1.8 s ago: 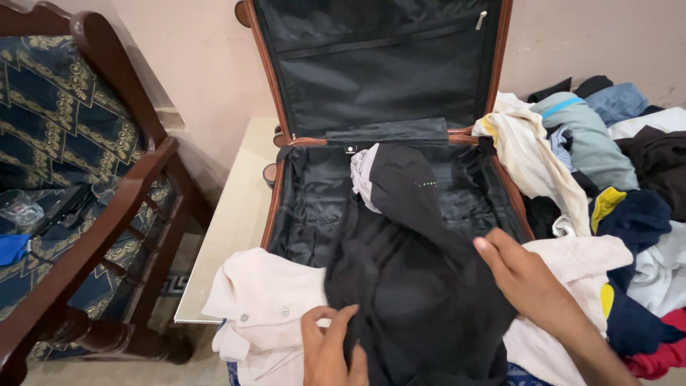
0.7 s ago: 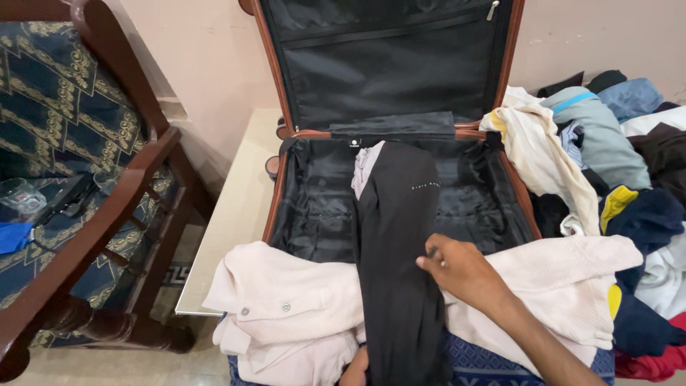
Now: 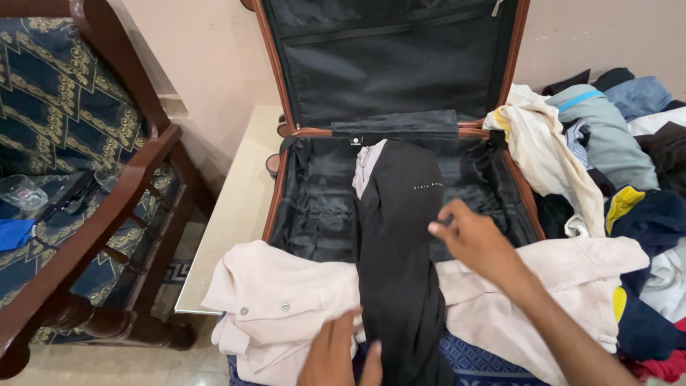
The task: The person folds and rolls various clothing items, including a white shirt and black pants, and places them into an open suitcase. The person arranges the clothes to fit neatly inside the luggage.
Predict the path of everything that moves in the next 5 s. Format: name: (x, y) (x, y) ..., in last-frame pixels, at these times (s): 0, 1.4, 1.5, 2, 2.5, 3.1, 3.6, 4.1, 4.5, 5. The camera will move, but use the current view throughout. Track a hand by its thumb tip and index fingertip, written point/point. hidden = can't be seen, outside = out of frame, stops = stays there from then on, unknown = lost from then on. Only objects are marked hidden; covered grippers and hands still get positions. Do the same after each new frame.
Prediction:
black pants with grey lining: (399, 266) (396, 241) (395, 238) (395, 240) (391, 223) (393, 216) (394, 224) (393, 231) (396, 228) (399, 233)
left hand: (372, 353)/(357, 315) (379, 172)/(378, 160) (378, 166)/(375, 150) (377, 160)/(373, 145) (376, 157)/(377, 140) (372, 159)/(376, 140) (371, 147)/(375, 142) (370, 155)/(375, 150) (375, 147)/(378, 138) (379, 161)/(370, 142)
right hand: (434, 230)/(447, 222) (419, 173)/(427, 160) (418, 167)/(426, 154) (416, 164)/(417, 150) (418, 158)/(415, 148) (420, 161)/(413, 138) (418, 158)/(413, 138) (414, 168)/(405, 137) (429, 147)/(415, 129) (425, 165)/(414, 140)

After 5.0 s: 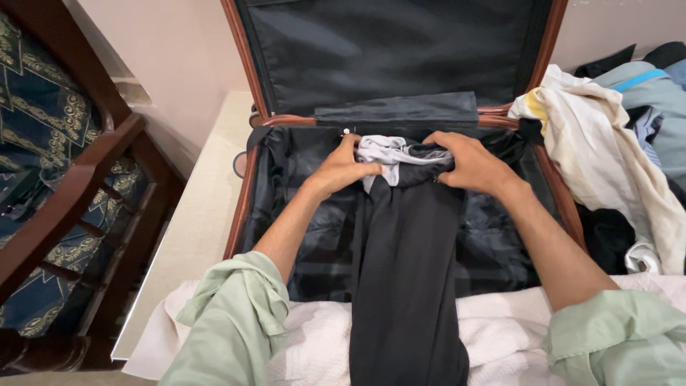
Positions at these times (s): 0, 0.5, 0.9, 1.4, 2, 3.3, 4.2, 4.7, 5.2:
black pants with grey lining: (405, 263) (403, 258) (401, 261) (400, 264) (401, 265) (400, 254) (399, 252) (399, 250) (403, 248)
left hand: (378, 170)/(366, 144) (374, 178)/(371, 147) (364, 156)/(365, 142) (377, 195)/(384, 133) (370, 182)/(386, 162) (380, 175)/(366, 143) (374, 173)/(360, 142) (373, 171)/(362, 138) (371, 169)/(371, 162)
right hand: (440, 177)/(425, 143) (439, 190)/(430, 139) (453, 153)/(435, 129) (441, 172)/(428, 146) (424, 163)/(428, 163) (438, 151)/(436, 166) (439, 163)/(445, 171) (435, 181)/(442, 154) (434, 178)/(448, 145)

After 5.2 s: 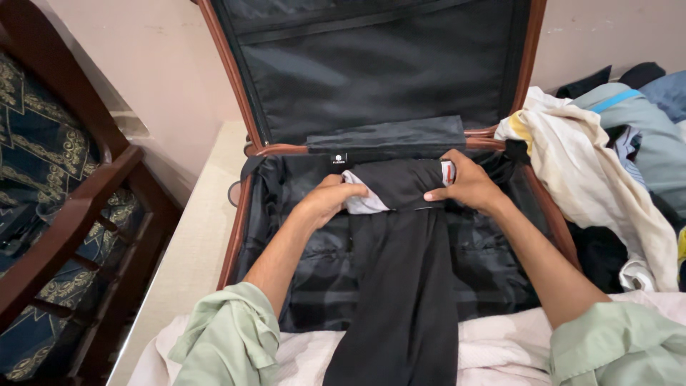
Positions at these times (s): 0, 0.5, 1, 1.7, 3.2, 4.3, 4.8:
black pants with grey lining: (400, 270) (401, 258) (401, 259) (399, 262) (394, 246) stops
left hand: (365, 193)/(365, 185) (362, 198)/(356, 166) (365, 199)/(357, 168) (370, 207)/(367, 164) (365, 207)/(373, 172) (373, 207)/(359, 174) (370, 204)/(357, 171)
right hand: (427, 199)/(440, 166) (429, 198)/(442, 164) (426, 202)/(437, 159) (420, 199)/(423, 166) (412, 204)/(419, 175) (413, 212)/(420, 175) (418, 197)/(416, 177)

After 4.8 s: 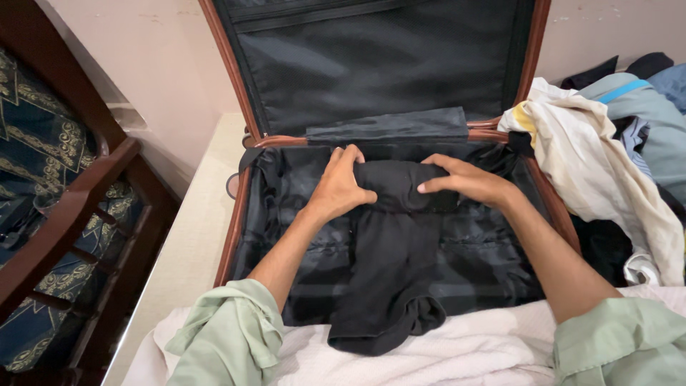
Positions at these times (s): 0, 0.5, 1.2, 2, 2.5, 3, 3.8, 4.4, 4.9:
black pants with grey lining: (394, 240) (391, 224) (395, 222) (390, 218) (391, 218) (389, 217) (393, 215) (390, 210) (390, 205)
left hand: (372, 198)/(358, 164) (372, 201)/(362, 163) (372, 196)/(367, 159) (382, 198)/(368, 166) (384, 194)/(369, 164) (380, 203)/(368, 161) (383, 204)/(373, 165) (374, 176)/(361, 180) (370, 180)/(353, 156)
right hand: (420, 191)/(419, 171) (421, 193)/(424, 156) (424, 193)/(427, 160) (421, 195)/(418, 167) (422, 198)/(419, 175) (411, 187)/(417, 175) (413, 196)/(415, 175) (411, 193)/(414, 161) (416, 180)/(421, 165)

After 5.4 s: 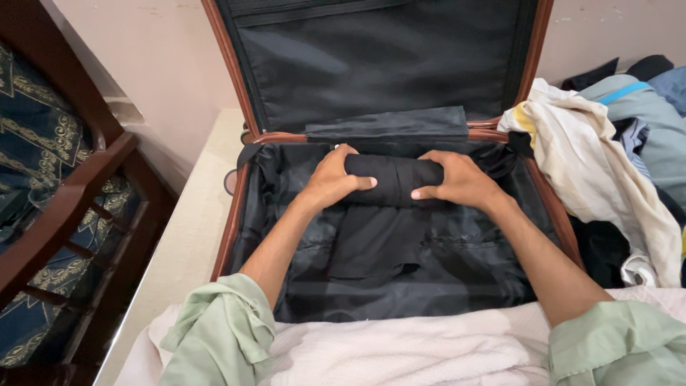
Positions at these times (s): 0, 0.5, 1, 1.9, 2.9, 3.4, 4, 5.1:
black pants with grey lining: (389, 195) (390, 191) (391, 187) (385, 185) (380, 177) (379, 177) (371, 179) (332, 178)
left hand: (370, 183)/(357, 158) (364, 188)/(358, 152) (363, 190)/(361, 153) (374, 185)/(353, 156) (368, 169)/(337, 152) (363, 181)/(335, 155) (342, 191)/(317, 151) (356, 214)/(356, 154)
right hand: (416, 198)/(420, 164) (415, 196)/(417, 156) (418, 196)/(415, 154) (415, 199)/(415, 156) (413, 195)/(406, 162) (408, 200)/(407, 160) (398, 196)/(416, 164) (389, 195)/(388, 162)

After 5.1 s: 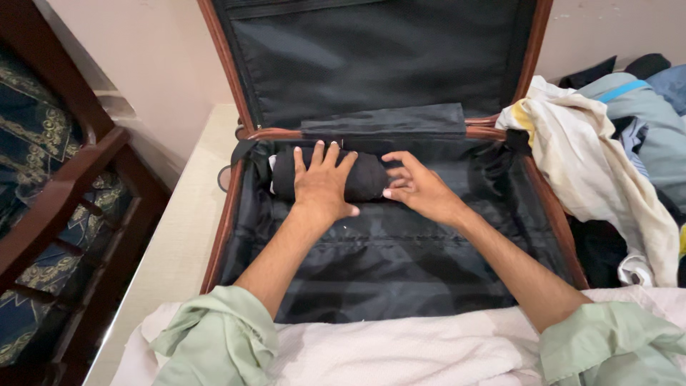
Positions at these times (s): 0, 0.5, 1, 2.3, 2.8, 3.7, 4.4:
black pants with grey lining: (329, 176) (321, 176) (318, 178) (316, 186) (320, 183) (320, 180) (323, 177)
left hand: (353, 212)/(354, 152) (329, 185)/(331, 147) (298, 176)/(300, 157) (311, 206)/(298, 158) (313, 164)/(303, 155) (327, 173)/(305, 148) (329, 171)/(307, 147)
right hand: (387, 193)/(386, 159) (375, 202)/(369, 160) (357, 211)/(352, 163) (308, 216)/(304, 167) (318, 218)/(316, 161) (592, 220)/(546, 221) (647, 34)/(622, 38)

